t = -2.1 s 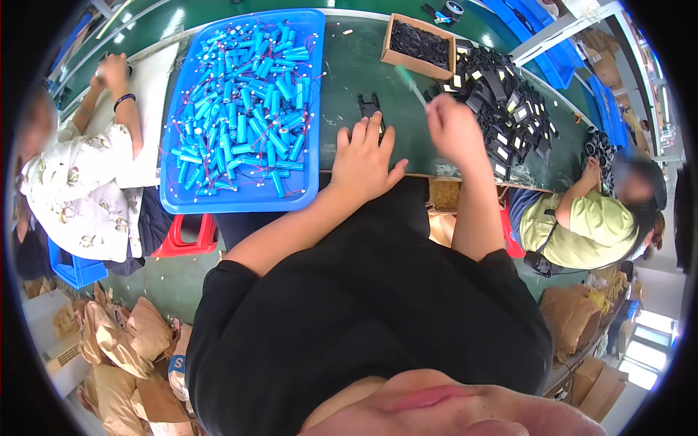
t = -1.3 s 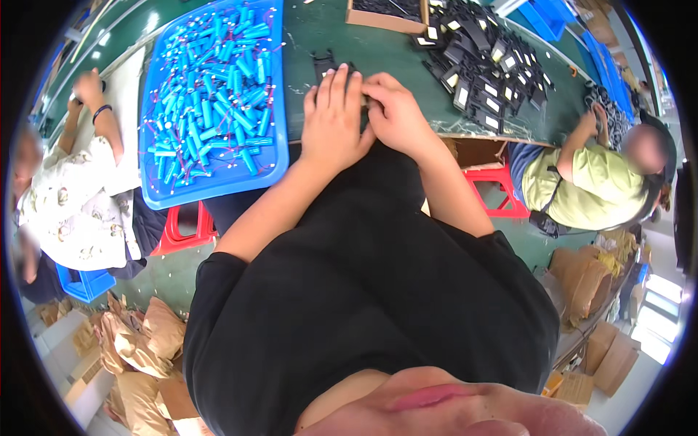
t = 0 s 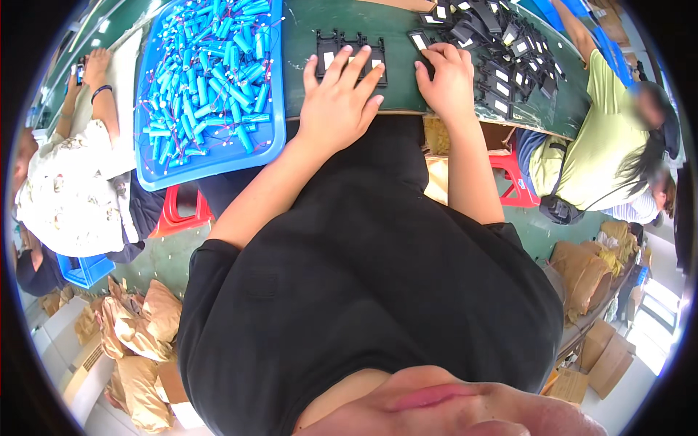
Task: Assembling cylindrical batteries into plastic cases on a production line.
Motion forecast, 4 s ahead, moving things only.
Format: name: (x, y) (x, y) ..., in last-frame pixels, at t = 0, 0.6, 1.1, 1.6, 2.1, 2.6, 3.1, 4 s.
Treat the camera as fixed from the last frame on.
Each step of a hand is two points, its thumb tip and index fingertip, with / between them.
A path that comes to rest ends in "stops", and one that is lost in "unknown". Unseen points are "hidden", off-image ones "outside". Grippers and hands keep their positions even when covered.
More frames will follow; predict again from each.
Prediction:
black plastic case: (327, 52) (317, 54) (316, 52) (299, 58) (299, 54) (327, 48) (294, 55) (294, 55)
black plastic case: (351, 50) (340, 51) (342, 60) (330, 53) (337, 56) (349, 60) (314, 64) (314, 64)
black plastic case: (375, 62) (365, 62) (363, 68) (358, 69) stops
black plastic case: (423, 47) (387, 66) (381, 61) stops
black plastic case: (453, 61) (453, 61) (428, 54) (397, 59) stops
black plastic case: hidden hidden (494, 103) (489, 93) (474, 87) (434, 68) (407, 64) hidden
black plastic case: hidden hidden (498, 86) (492, 81) (487, 76) (456, 64) (430, 61) hidden
left hand: (377, 95)/(379, 67) (375, 97)/(369, 69) (373, 99)/(365, 59) (374, 101)/(368, 67) (360, 96)/(340, 59) (351, 86)/(351, 64) (373, 117)/(377, 82) (353, 64)/(380, 61)
right hand: (424, 64)/(427, 50) (404, 61)/(392, 56) (417, 71)/(422, 59) (493, 92)/(487, 68) (484, 87)/(485, 75) (442, 69)/(454, 66) (417, 59)/(432, 54) (391, 87)/(387, 52)

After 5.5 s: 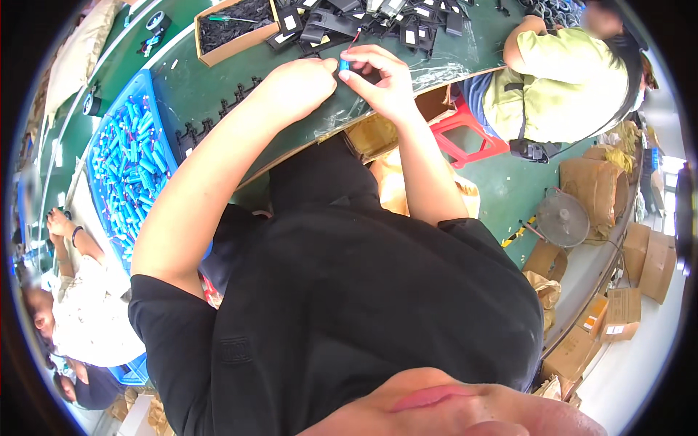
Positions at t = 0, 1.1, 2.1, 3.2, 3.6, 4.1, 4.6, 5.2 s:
black plastic case: hidden (297, 98) (297, 98) (297, 98) (297, 98) (308, 107) (306, 106) (297, 89)
black plastic case: (341, 72) (315, 85) (481, 36) stops
blue wired battery: (345, 66) (317, 92) (483, 48) stops
blue wired battery: hidden hidden hidden (277, 67) (334, 85) (339, 80) (336, 79) (311, 83)
left hand: (322, 86)/(322, 79) (369, 155)/(366, 154) (373, 188)/(374, 185) (281, 123)/(282, 117) (288, 99)/(294, 98) (299, 97)/(296, 97) (304, 100)/(296, 99) (307, 150)/(303, 148)
right hand: (344, 75)/(344, 57) (328, 106)/(318, 85) (342, 67)/(333, 64) (259, 29)/(245, 25) (330, 63)/(317, 36) (355, 68)/(351, 58) (328, 86)/(328, 67) (316, 96)/(306, 80)

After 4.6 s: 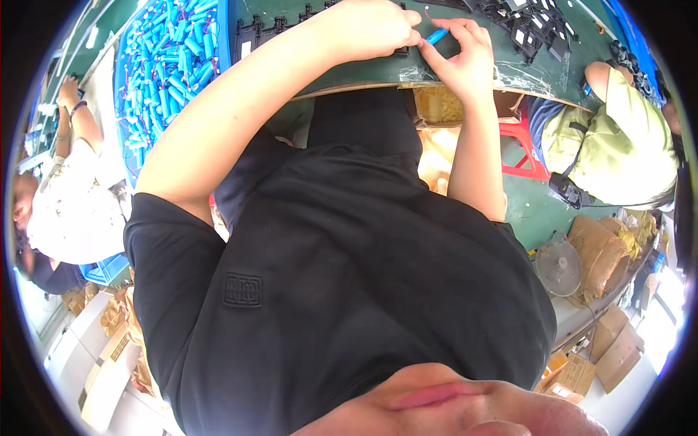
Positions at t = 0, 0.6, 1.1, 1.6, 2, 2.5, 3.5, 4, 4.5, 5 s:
black plastic case: (404, 46) (396, 27) (400, 26) (522, 64) (570, 77) (569, 65) (565, 43) (564, 65) (576, 70) (576, 70)
blue wired battery: (436, 37) (410, 28) (400, 34) (520, 72) (569, 84) (568, 73) (566, 52) (567, 76) (580, 82) (580, 82)
pile of black plastic cases: (523, 22) (523, 22) (523, 22) (523, 22) (523, 22) (523, 22) (523, 22) (523, 22) outside outside
left hand: (402, 40)/(393, 36) (391, 90)/(383, 86) (441, 115)/(442, 109) (441, 86)/(447, 79) (426, 100)/(432, 95) (416, 102)/(424, 93) (421, 105)/(425, 97) (418, 103)/(422, 97) (412, 105)/(416, 97) (386, 143)/(395, 143)
right hand: (426, 40)/(435, 22) (410, 43)/(409, 23) (400, 50)/(400, 31) (509, 77)/(524, 68) (561, 85)/(571, 83) (549, 50)/(553, 40) (560, 54)/(569, 53) (563, 84)/(569, 83) (542, 11)/(551, 9) (562, 14)/(565, 18)

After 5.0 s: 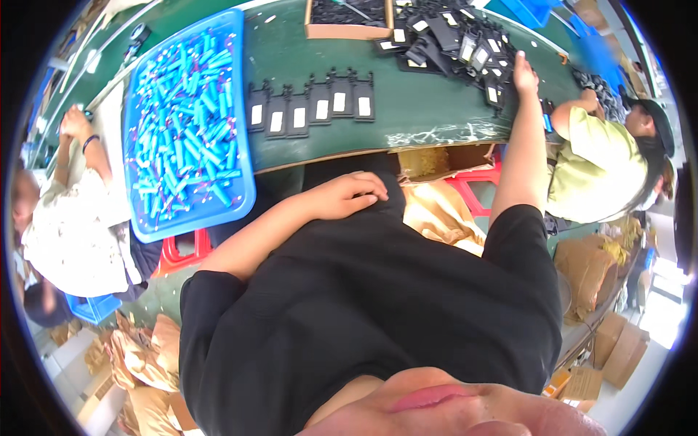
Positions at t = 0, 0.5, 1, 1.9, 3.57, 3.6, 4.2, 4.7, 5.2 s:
cardboard box of black parts: (349, 17) (349, 17) (341, 16) (279, 37) stops
pile of black plastic cases: (456, 46) (440, 45) (439, 39) (434, 41) (397, 35) stops
left hand: (375, 201)/(382, 200) (306, 189)/(317, 177) (332, 51)/outside (461, 108)/(475, 59) (161, 228)/(151, 204) (164, 225)/(154, 200) (241, 178)/(249, 162) (204, 129)/(204, 116) (206, 89)/(205, 96)
right hand: (517, 51)/(520, 53) (495, 43)/(498, 44) (492, 45)/(496, 43) (491, 39)/(496, 41) outside outside (434, 9)/outside (318, 113)/(310, 109) (312, 102)/(304, 96)

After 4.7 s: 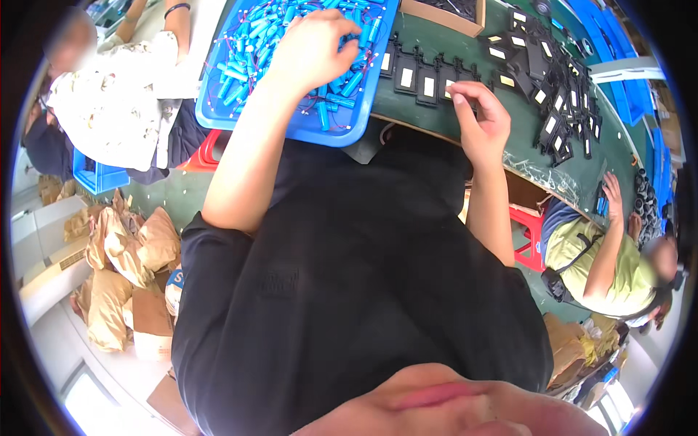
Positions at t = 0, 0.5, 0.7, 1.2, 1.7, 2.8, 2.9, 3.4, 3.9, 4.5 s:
blue wired battery: hidden (394, 20) (398, 28) (408, 52) (530, 103) (515, 143) (512, 142) (490, 106) (484, 106) hidden
left hand: (347, 42)/(353, 31) (381, 10)/(373, 15) outside/(389, 8) (428, 27)/(438, 19) (482, 109)/(486, 107) (473, 110)/(475, 108) (477, 113)/(479, 104) (492, 136)/(484, 151) (472, 196)/(464, 196) (511, 176)/(512, 169)
right hand: (457, 95)/(453, 88) (460, 84)/(458, 75) (463, 63)/(453, 43) (418, 35)/(389, 33) (525, 103)/(530, 98) (509, 146)/(520, 127) (509, 145)/(517, 130) (488, 118)/(490, 101) (481, 120)/(485, 103) (496, 121)/(499, 105)

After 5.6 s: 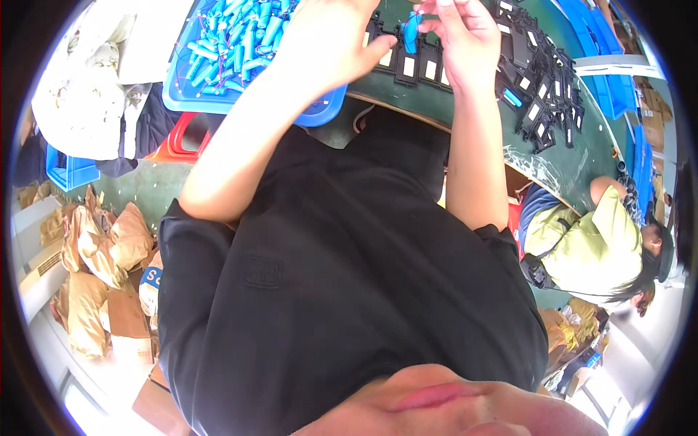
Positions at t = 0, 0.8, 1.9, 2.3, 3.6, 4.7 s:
blue wired battery: (411, 33) (469, 59) (465, 60) (476, 68) (470, 103) (475, 97)
left hand: (392, 26)/outside (443, 30)/(442, 33) (462, 42)/(459, 48) (449, 59)/(457, 29) (449, 80)/(441, 76) (445, 79)/(440, 67)
right hand: outside (460, 56)/(460, 41) (452, 54)/(456, 49) (456, 53)/(467, 41) (470, 108)/(473, 92) (471, 106)/(473, 90)

